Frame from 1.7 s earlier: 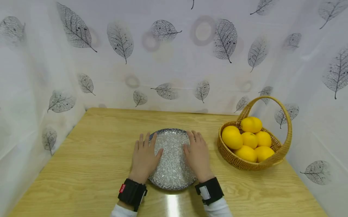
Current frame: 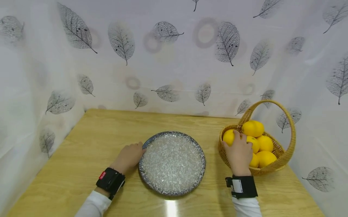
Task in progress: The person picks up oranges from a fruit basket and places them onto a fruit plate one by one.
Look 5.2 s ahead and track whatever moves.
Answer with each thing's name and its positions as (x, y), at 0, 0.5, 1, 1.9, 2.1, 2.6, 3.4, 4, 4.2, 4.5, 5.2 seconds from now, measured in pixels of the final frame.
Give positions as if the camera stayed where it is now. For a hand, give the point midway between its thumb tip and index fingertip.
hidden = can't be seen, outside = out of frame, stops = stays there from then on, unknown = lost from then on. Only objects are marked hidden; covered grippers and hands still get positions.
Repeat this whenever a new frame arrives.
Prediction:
yellow-orange citrus fruit: (233, 140) (233, 140) (233, 140) (184, 134) (176, 136) stops
right hand: (230, 137) (229, 137) (228, 137) (178, 134) (170, 136) (168, 139) (169, 138) (169, 136) (170, 133) (184, 127) (233, 111)

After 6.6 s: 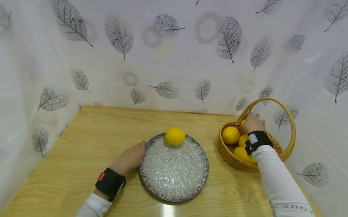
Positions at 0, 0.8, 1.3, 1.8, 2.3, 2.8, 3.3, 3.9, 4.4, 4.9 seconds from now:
yellow-orange citrus fruit: (251, 127) (250, 126) (250, 124) (249, 123) (248, 123) (244, 121) (236, 118) (220, 117) (199, 119) (179, 124)
right hand: (247, 119) (247, 120) (247, 119) (246, 118) (245, 118) (241, 118) (232, 116) (217, 115) (196, 118) (175, 124)

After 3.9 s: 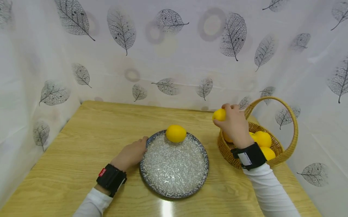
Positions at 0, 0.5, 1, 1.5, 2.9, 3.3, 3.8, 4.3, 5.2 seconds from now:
yellow-orange citrus fruit: (222, 116) (202, 118) (181, 122) (171, 128) (159, 141) (159, 141) (159, 141) (159, 142) (162, 144)
right hand: (219, 114) (198, 116) (177, 121) (166, 127) (153, 142) stops

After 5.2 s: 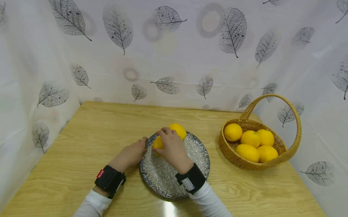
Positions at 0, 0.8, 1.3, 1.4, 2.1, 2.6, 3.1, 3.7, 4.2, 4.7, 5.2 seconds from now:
right hand: (154, 142) (155, 140) (165, 130) (171, 127) (215, 116) (229, 120) (230, 124) (228, 128) stops

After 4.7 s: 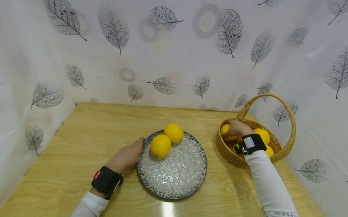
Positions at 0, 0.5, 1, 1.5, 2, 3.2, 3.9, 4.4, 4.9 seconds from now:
yellow-orange citrus fruit: (229, 133) (229, 131) (229, 129) (226, 127) (226, 126) (216, 126) (202, 131) (193, 138) (191, 140)
right hand: (224, 130) (224, 128) (225, 127) (223, 125) (224, 125) (213, 125) (199, 131) (190, 138) (187, 141)

